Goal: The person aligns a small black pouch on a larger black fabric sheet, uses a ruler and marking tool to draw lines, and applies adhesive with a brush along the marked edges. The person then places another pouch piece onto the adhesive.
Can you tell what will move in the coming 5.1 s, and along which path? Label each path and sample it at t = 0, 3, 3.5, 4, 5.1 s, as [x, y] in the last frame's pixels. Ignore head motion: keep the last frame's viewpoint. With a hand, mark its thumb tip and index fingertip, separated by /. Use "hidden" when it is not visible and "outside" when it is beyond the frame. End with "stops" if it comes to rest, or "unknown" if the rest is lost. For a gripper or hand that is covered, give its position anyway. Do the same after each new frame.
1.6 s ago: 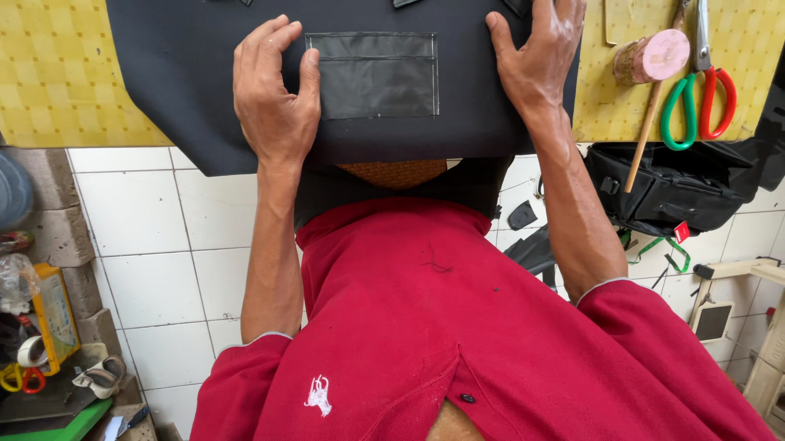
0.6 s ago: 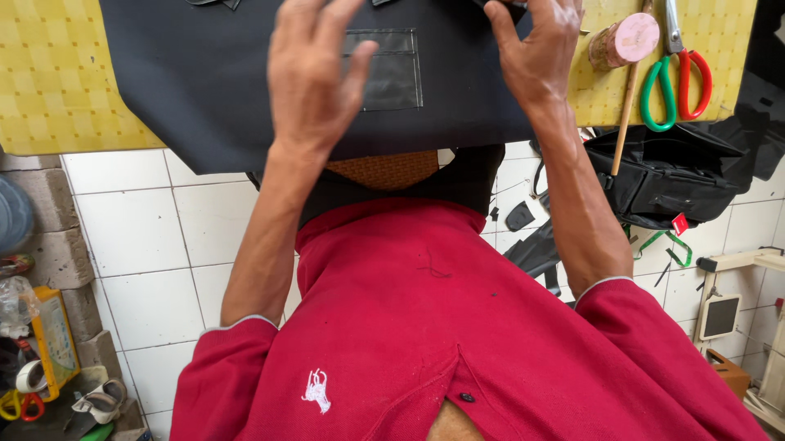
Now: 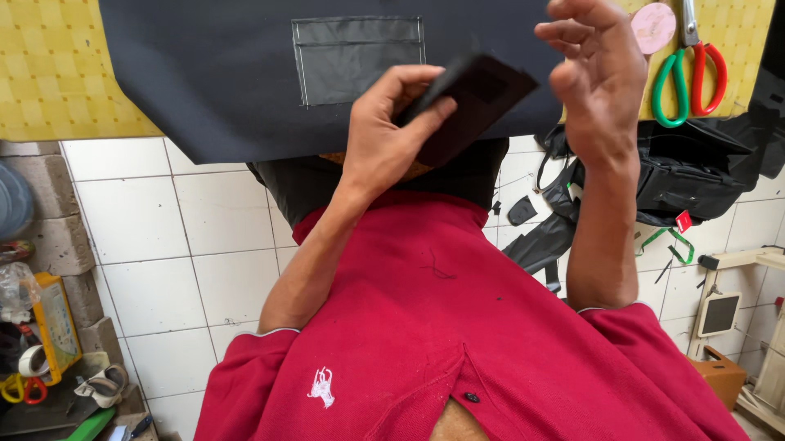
black rectangular pouch with velcro patch: [475, 105] hidden hidden [458, 74] [460, 19]

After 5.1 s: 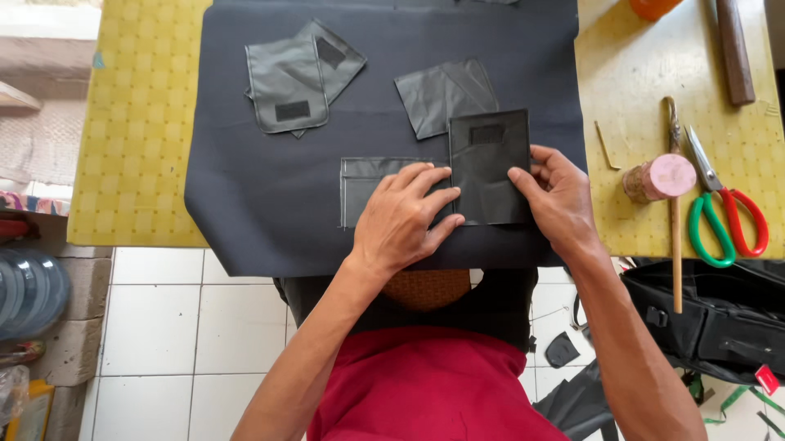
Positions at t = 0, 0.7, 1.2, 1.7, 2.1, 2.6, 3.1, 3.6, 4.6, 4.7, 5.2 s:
plain dark grey rounded flap: [445, 94] [445, 94] [445, 94] [445, 94] [445, 94] [445, 94] [445, 94] [465, 62] [503, 47] stops
left hand: [457, 217]/[455, 193] [455, 216]/[455, 193] [449, 204]/[454, 197] [450, 204]/[453, 198] [451, 210]/[452, 196] [451, 213]/[455, 193] [450, 213]/[452, 195] [451, 217]/[451, 198] [450, 214]/[452, 193] [451, 214]/[452, 193] [447, 205]/[452, 194]
right hand: [512, 170]/[520, 149] [529, 190]/[529, 169] [523, 213]/[519, 199] [523, 215]/[518, 200] [521, 216]/[518, 203] [520, 215]/[517, 201] [528, 187]/[526, 173] [475, 96]/[471, 66] [475, 125]/[478, 118] [476, 127]/[479, 120] [490, 169]/[498, 138]

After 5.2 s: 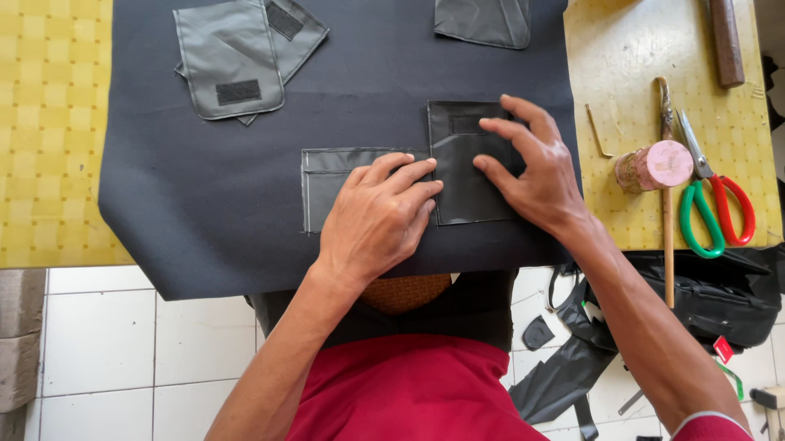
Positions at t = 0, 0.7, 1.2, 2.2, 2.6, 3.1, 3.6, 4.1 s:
large black fabric sheet: [341, 125] [341, 125] [341, 125] [361, 123] [355, 109] [373, 125] stops
thin bent brass marking tool: [596, 132] [596, 132] [596, 132] [596, 132] [596, 132] [596, 132] [588, 117] outside
left hand: [429, 200]/[435, 188] [435, 207]/[439, 189] [436, 206]/[439, 190] [310, 159]/[291, 113] [308, 139]/[292, 94] [420, 166]/[427, 128] [464, 182]/[470, 141] [466, 183]/[470, 145]
right hand: [477, 157]/[485, 120] [497, 177]/[493, 147] [506, 193]/[502, 170] [529, 171]/[518, 142] [527, 159]/[515, 130] [612, 113]/[627, 94] [597, 138]/[595, 120] outside

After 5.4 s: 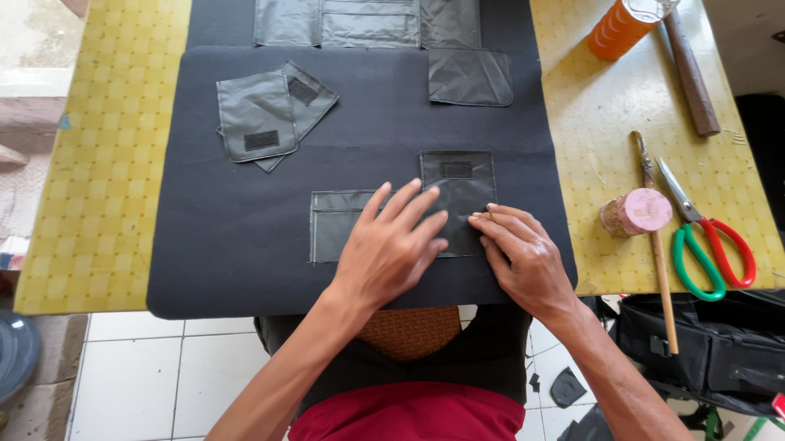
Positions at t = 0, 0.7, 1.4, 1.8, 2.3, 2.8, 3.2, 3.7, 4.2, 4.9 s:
thin bent brass marking tool: [489, 214] [492, 212] [501, 213] [497, 208] [533, 191] [590, 371] outside [573, 309] [513, 217] [500, 184]
left hand: [441, 242]/[446, 212] [430, 243]/[440, 219] [441, 251]/[439, 217] [441, 259]/[437, 221] [436, 262]/[466, 217] [437, 262]/[447, 219] [455, 249]/[460, 215] [448, 251]/[445, 232] stops
right hand: [481, 236]/[472, 220] [487, 234]/[474, 220] [475, 239]/[478, 206] [474, 251]/[472, 202] [521, 215]/[508, 193] [598, 393]/[583, 379] outside [547, 324]/[554, 308] [483, 241]/[501, 223] [489, 209]/[489, 181]

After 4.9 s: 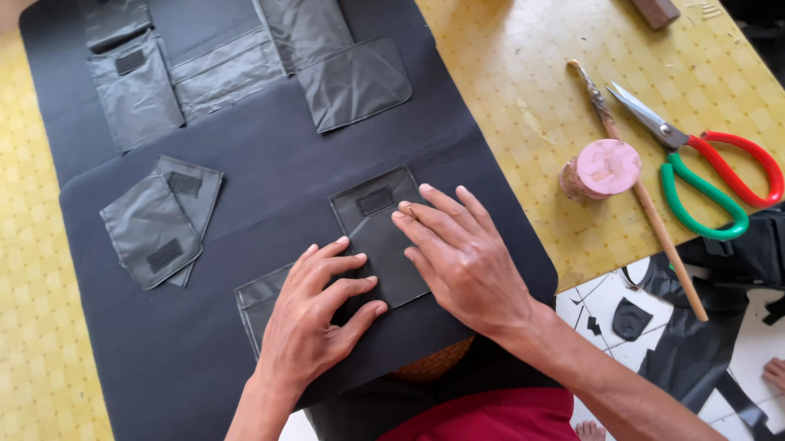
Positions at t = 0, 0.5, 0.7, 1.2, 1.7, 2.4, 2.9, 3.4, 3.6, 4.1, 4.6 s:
thin bent brass marking tool: [410, 212] [420, 206] [506, 316] hidden hidden hidden hidden hidden hidden hidden hidden
steel ruler: outside outside outside outside outside outside outside outside outside outside [758, 343]
left hand: [382, 304]/[373, 286] [382, 303]/[371, 286] [381, 301]/[371, 287] [384, 303]/[375, 287] [378, 305]/[369, 289] [379, 304]/[369, 288] [377, 304]/[368, 291] [377, 303]/[368, 290] [376, 303]/[368, 291] [371, 310]/[359, 298] [364, 300]/[360, 294]
right hand: [410, 244]/[394, 216] [408, 250]/[401, 216] [484, 356]/[480, 333] [695, 424]/[688, 427] [663, 383]/[661, 380] outside/[680, 434] [695, 369]/[701, 361] [782, 410]/outside outside unknown

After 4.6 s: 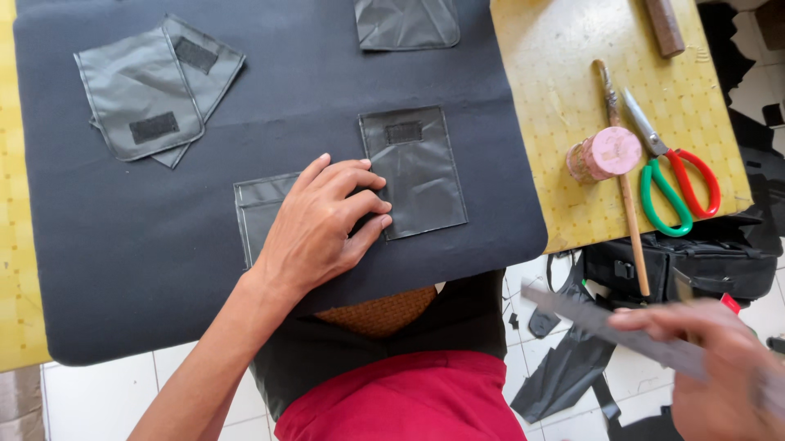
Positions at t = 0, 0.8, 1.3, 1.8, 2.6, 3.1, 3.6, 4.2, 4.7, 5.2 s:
thin bent brass marking tool: hidden [463, 120] [501, 260] [488, 270] [488, 267] [488, 267] [489, 267] [486, 267] [532, 243] [490, 93]
steel ruler: [650, 343] [449, 183] [461, 177] [442, 180] [444, 182] [447, 181] [448, 182] [450, 182] [444, 183] [448, 188]
left hand: [387, 218]/[383, 213] [396, 208]/[407, 163] [430, 217]/[428, 142] [433, 218]/[431, 140] [450, 221]/[431, 145] stops
right hand: [702, 321]/[652, 317] [423, 143]/[446, 109] [449, 297]/[483, 253] [446, 303]/[467, 269] [447, 305]/[469, 269] [442, 309]/[468, 267] [444, 314]/[468, 269] [445, 313]/[468, 269] [484, 297]/[520, 223] [489, 88]/[469, 83]

